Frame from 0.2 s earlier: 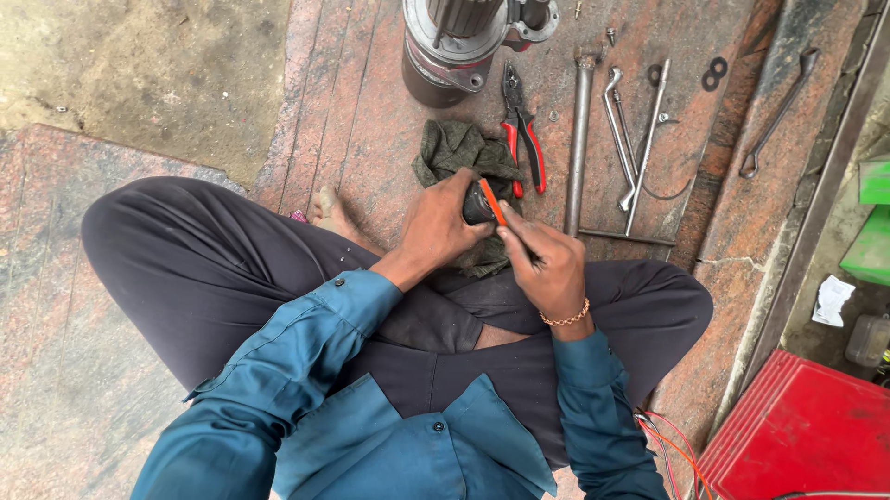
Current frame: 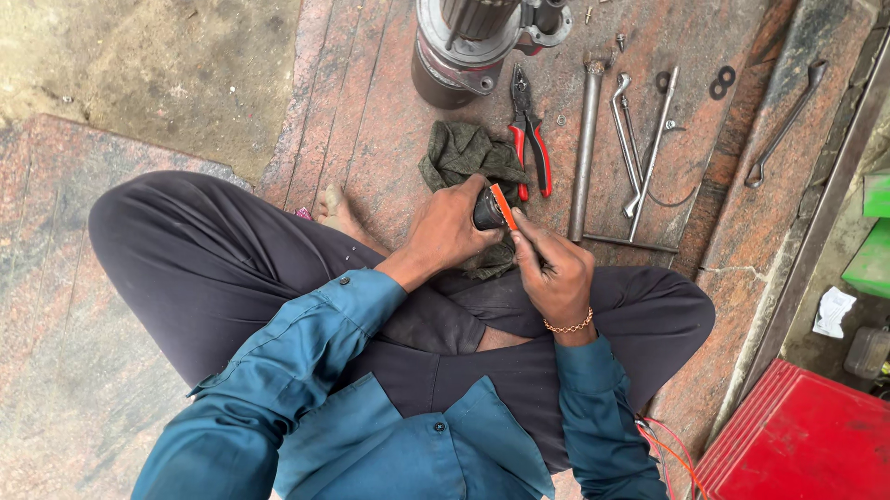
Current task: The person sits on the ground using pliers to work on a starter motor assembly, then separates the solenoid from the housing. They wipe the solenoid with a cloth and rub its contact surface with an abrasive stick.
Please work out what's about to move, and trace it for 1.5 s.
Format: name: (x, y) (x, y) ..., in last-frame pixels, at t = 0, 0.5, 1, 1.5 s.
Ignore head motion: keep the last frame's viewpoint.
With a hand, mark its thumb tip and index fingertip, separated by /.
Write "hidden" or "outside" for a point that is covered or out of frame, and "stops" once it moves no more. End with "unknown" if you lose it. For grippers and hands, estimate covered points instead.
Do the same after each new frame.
left hand: (501, 234)/(486, 183) (497, 228)/(478, 187) (493, 234)/(475, 198) (492, 219)/(468, 178)

